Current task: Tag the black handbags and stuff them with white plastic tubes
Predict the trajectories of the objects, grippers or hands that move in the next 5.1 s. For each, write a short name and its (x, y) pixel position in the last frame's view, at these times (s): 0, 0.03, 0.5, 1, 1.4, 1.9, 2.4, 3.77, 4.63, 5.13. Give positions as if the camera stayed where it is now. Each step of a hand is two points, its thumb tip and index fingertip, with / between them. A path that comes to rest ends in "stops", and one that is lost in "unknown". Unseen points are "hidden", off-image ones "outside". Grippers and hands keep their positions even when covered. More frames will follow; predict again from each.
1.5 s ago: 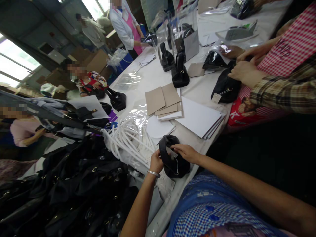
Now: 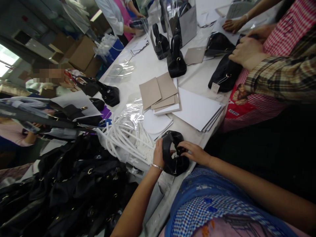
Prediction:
left hand: (174, 150)/(166, 138) (173, 150)/(166, 138) (175, 155)/(174, 149) (176, 147)/(176, 149) (166, 155)/(163, 149) (163, 160)/(163, 150) (166, 156)/(163, 152) (170, 158)/(169, 155) (169, 161)/(169, 157) (169, 161)/(169, 157)
right hand: (182, 153)/(177, 147) (182, 153)/(178, 147) (185, 151)/(181, 152) (177, 151)/(175, 150) (177, 150)/(174, 149) (180, 153)/(180, 151) (177, 157)/(173, 155) unknown

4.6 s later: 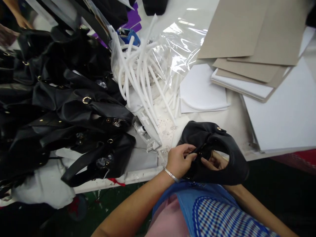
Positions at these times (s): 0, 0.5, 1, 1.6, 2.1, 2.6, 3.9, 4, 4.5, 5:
black handbag: (210, 153) (210, 152) (203, 150) (216, 148) (205, 150) (212, 152) (220, 154) stops
white plastic tube: hidden hidden hidden hidden hidden hidden (163, 92) (193, 113) (262, 236) (260, 223)
left hand: (196, 155)/(198, 150) (195, 155)/(197, 150) (184, 141)/(187, 139) (216, 146)/(211, 126) (213, 130)/(215, 121) (172, 126)/(174, 123) (163, 112)/(160, 106) (174, 141)/(172, 129) outside outside/(233, 222)

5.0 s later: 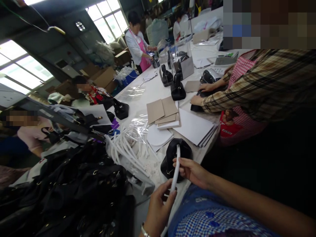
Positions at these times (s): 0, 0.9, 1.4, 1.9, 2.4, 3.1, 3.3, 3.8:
white plastic tube: (177, 170) (179, 151) (174, 147) (172, 146) (170, 148) (169, 151) hidden hidden
left hand: (176, 192)/(175, 181) (179, 171)/(178, 164) (167, 159)/(163, 150) (170, 158)/(170, 152) (171, 151)/(168, 144) (172, 156)/(168, 147) (177, 156)/(171, 148) (176, 149)/(175, 149)
right hand: (179, 160)/(175, 162) (176, 153)/(175, 151) (174, 156)/(173, 152) (175, 155)/(174, 156) (176, 158)/(173, 161) (175, 162)/(173, 164) (179, 160)/(175, 163) (177, 142)/(177, 151)

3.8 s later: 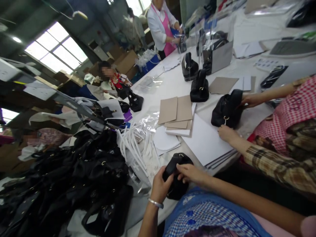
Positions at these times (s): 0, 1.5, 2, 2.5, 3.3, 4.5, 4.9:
black handbag: (178, 175) (178, 83) stops
black handbag: (136, 102) (136, 102) (135, 104) (142, 113) (168, 163) (176, 167) (176, 167)
paper hang tag: hidden hidden hidden hidden hidden (150, 199) (158, 201)
right hand: (176, 166)/(174, 174) (146, 92)/(144, 88) (125, 97)/(127, 96) (129, 106)/(131, 105) (162, 162)/(163, 161) (170, 198)/(174, 201) (156, 191)/(159, 197)

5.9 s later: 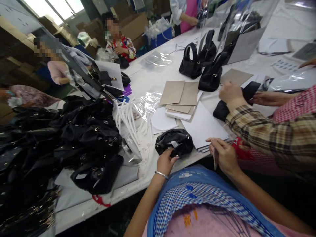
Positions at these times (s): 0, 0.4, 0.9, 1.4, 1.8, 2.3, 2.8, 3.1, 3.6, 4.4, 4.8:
black handbag: (174, 143) (174, 143) (174, 142) (173, 145) (167, 150) (164, 150) (171, 147) stops
paper hang tag: (215, 158) (208, 156) (201, 161) (188, 157) (177, 175) hidden hidden hidden hidden hidden hidden
left hand: (177, 157)/(175, 150) (177, 159)/(179, 149) (174, 150)/(174, 147) (176, 154)/(178, 151) (169, 171)/(172, 161) (158, 167)/(163, 168) (157, 155)/(157, 150) (158, 152)/(158, 150) (158, 152)/(159, 151) (155, 154)/(157, 154) (158, 156)/(160, 155)
right hand: (212, 140)/(207, 141) (206, 139)/(201, 140) (190, 146)/(187, 151) (183, 150)/(182, 154) (173, 169)/(177, 177) (163, 169)/(164, 165) (161, 159)/(161, 157) (159, 157)/(159, 155) (157, 155)/(159, 155) (164, 176)/(164, 174) (162, 178)/(162, 177)

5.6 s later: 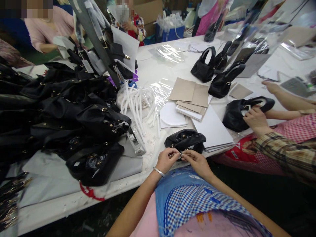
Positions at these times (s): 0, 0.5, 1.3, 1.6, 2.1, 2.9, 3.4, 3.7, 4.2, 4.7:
black handbag: (185, 143) (185, 143) (185, 143) (185, 143) (185, 143) (188, 144) (186, 146) (183, 147) (180, 148) (183, 147)
paper hang tag: (179, 156) (177, 154) (176, 153) (177, 155) (179, 161) (194, 150) (191, 146) (189, 147) (189, 146) (191, 143)
left hand: (179, 154)/(179, 155) (179, 156)/(180, 156) (180, 156)/(182, 153) (177, 156)/(174, 151) (178, 158)/(177, 157) (186, 149)/(187, 141) (185, 153)/(189, 145) (186, 145)/(185, 145) (182, 144)/(180, 145) unknown
right hand: (184, 156)/(182, 154) (184, 156)/(182, 155) (183, 155)/(182, 153) (184, 155)/(183, 154) (185, 161)/(182, 168) (202, 150)/(200, 149) (197, 144)/(196, 143) (195, 145)/(193, 143) (197, 143)/(194, 141) (194, 150)/(189, 146)

